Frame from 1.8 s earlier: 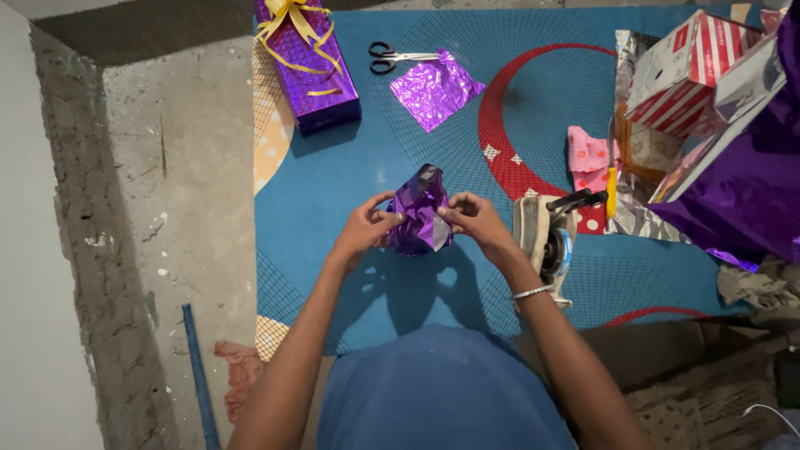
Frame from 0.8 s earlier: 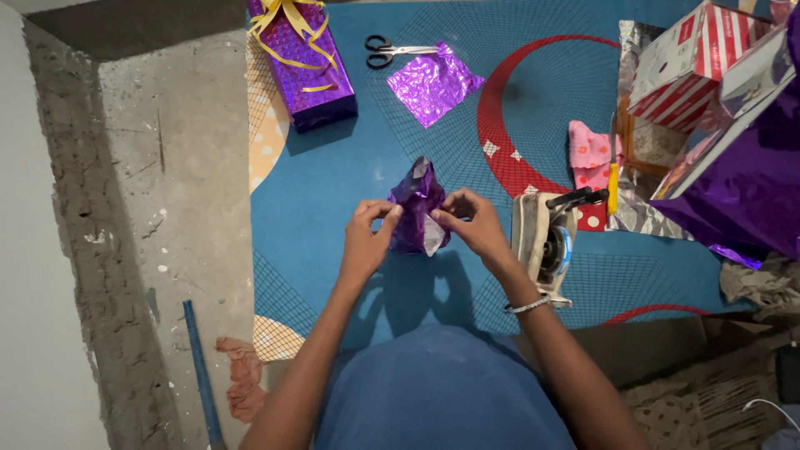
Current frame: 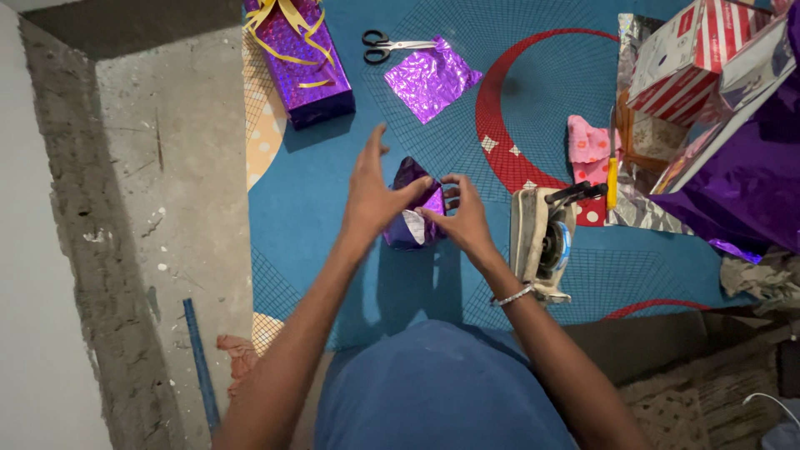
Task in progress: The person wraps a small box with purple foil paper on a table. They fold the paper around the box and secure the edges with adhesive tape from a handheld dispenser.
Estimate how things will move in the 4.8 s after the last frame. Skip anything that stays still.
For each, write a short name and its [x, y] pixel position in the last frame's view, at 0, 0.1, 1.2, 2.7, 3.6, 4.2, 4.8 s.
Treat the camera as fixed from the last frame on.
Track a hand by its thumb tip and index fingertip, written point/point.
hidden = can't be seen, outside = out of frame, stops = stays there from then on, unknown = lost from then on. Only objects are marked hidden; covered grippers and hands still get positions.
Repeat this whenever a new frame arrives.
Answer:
small box wrapped in purple foil: [415, 209] [415, 210] [412, 210] [411, 209] [406, 211] [402, 206] [399, 210]
left hand: [427, 183]/[378, 125] [436, 181]/[404, 117] [404, 186]/[415, 172] [390, 214]/[370, 212] [388, 216]/[394, 197] [367, 235]/[375, 205] [364, 238]/[374, 223]
right hand: [421, 213]/[444, 182] [421, 212]/[444, 183] [418, 223]/[443, 205] [431, 218]/[441, 195] [441, 221]/[428, 216] [426, 240]/[426, 204] [432, 247]/[420, 222]

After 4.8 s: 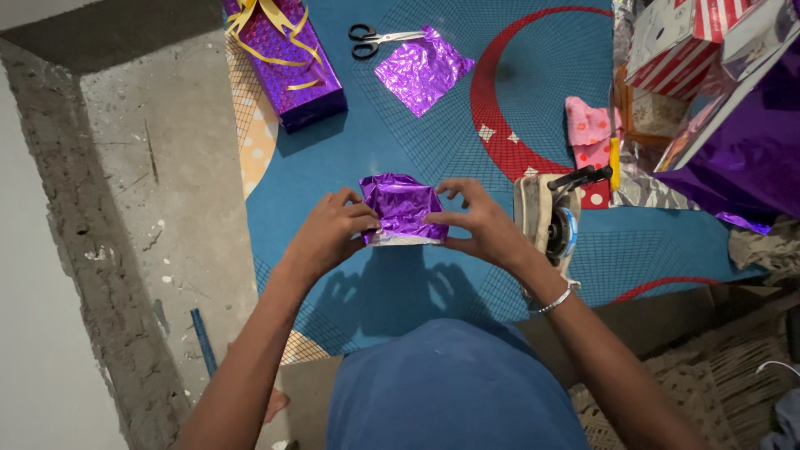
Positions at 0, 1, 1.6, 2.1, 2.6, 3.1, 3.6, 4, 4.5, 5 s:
small box wrapped in purple foil: [402, 211] [406, 224] [403, 202] [406, 214] [407, 217] [406, 213] [405, 217] [404, 226] stops
left hand: [369, 242]/[378, 226] [386, 289]/[393, 247] [385, 190]/[378, 173] [377, 245]/[388, 201] [379, 254]/[384, 222] [377, 239]/[376, 228] [393, 236]/[383, 235] [393, 239]/[378, 181] [394, 252]/[386, 199] [390, 255]/[385, 196]
right hand: [438, 247]/[425, 223] [451, 266]/[431, 246] [430, 188]/[436, 180] [442, 233]/[438, 210] [445, 237]/[442, 221] [447, 222]/[446, 218] [435, 240]/[439, 236] [437, 259]/[440, 251] [423, 249]/[429, 187] [419, 248]/[426, 191]

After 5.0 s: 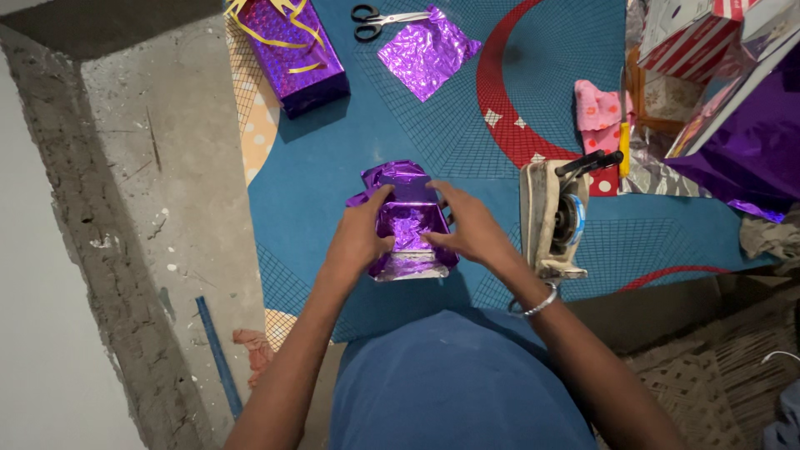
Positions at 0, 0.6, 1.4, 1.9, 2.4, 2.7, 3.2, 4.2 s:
small box wrapped in purple foil: [408, 221] [406, 215] [413, 193] [410, 187] [412, 178] stops
left hand: [392, 245]/[387, 185] [398, 231]/[387, 182] [416, 185]/[410, 170] [403, 169]/[395, 155] [518, 253]/[520, 234] [546, 279]/[552, 255] [570, 275]/[577, 257] [573, 272]/[575, 261]
right hand: [421, 238]/[429, 180] [563, 236]/[572, 230] [575, 269]/[572, 266] [568, 270]/[575, 267] [567, 270]/[576, 267] [573, 266]/[580, 267] [579, 255]/[582, 254] [579, 269]/[585, 265]

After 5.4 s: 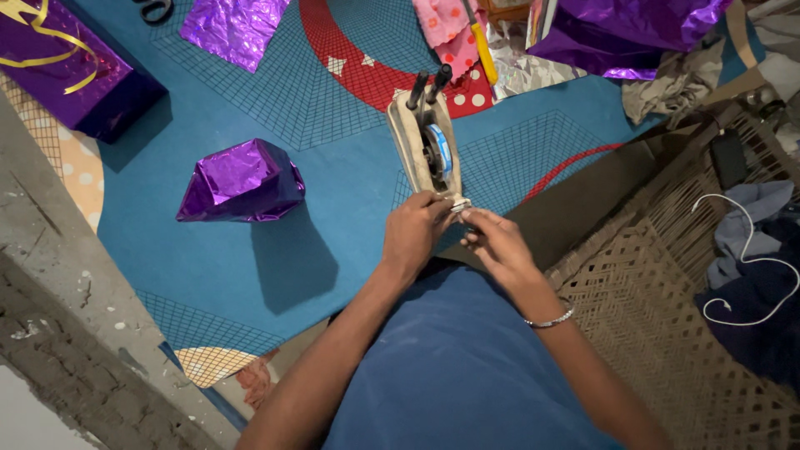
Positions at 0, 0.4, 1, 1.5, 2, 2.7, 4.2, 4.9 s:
small box wrapped in purple foil: [242, 183] [242, 183] [242, 183] [249, 194] [238, 207] [246, 210] [254, 206] [257, 207]
left hand: [454, 215]/[451, 203] [451, 218]/[451, 202] [343, 217]/[330, 193] [232, 194]/[196, 150] [240, 229]/[198, 161] [255, 244]/[198, 185] [258, 231]/[206, 186] [259, 233]/[209, 188]
right hand: [469, 215]/[462, 215] [462, 218]/[459, 220] [438, 256]/[432, 259] [283, 156]/[284, 156] [230, 206]/[229, 206] [273, 233]/[270, 231] [277, 239]/[271, 226] [281, 235]/[274, 226]

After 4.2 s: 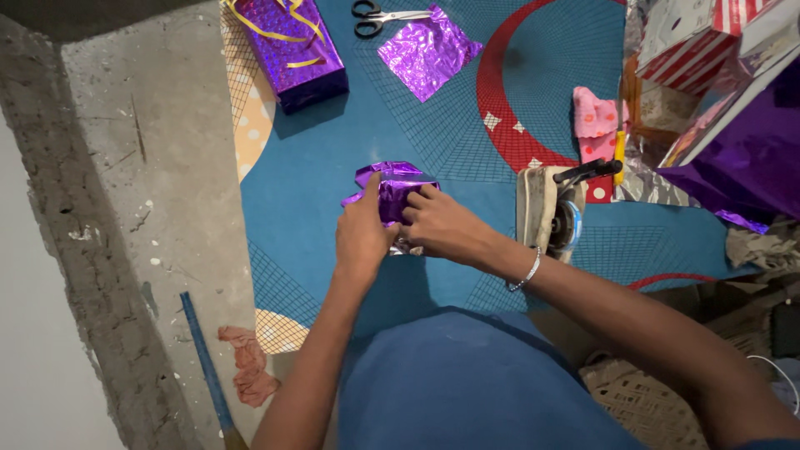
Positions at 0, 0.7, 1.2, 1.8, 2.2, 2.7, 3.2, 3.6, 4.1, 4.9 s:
small box wrapped in purple foil: [398, 206] [399, 208] [396, 208] [396, 208] [406, 211] [406, 208] [404, 208] [406, 211] [410, 218] [405, 206]
left hand: [395, 229]/[373, 174] [395, 231]/[372, 176] [395, 234]/[375, 177] [394, 233]/[375, 177] [407, 239]/[376, 178] [403, 227]/[373, 176] [401, 227]/[375, 169] [402, 234]/[381, 171] [405, 251]/[396, 174] [405, 235]/[381, 167]
right hand: [413, 244]/[414, 231] [415, 242]/[415, 231] [414, 246]/[406, 221] [414, 235]/[401, 212] [426, 224]/[425, 175] [424, 231]/[432, 179] [417, 235]/[428, 176] [416, 242]/[425, 181] [472, 230]/[482, 194] [561, 265]/[562, 264]

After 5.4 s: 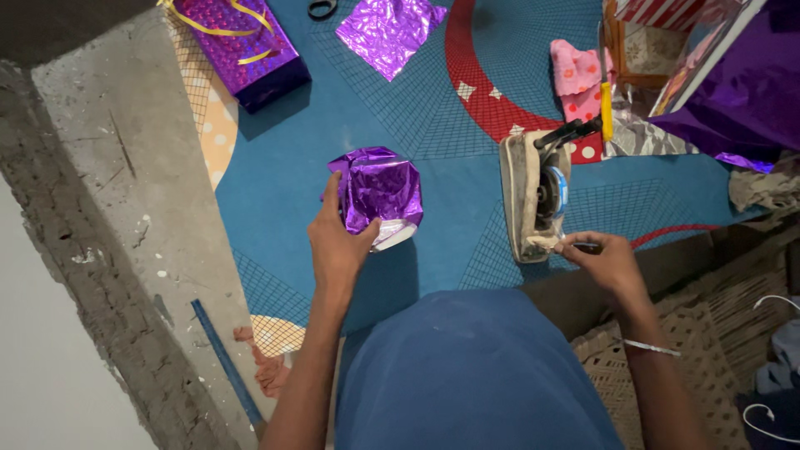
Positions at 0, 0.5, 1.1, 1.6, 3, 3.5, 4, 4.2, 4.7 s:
right hand: [562, 250]/[562, 245] [558, 249]/[565, 246] [565, 244]/[563, 241] [563, 253]/[572, 243] [561, 259]/[569, 250] [564, 261]/[558, 252] [562, 262]/[556, 257] stops

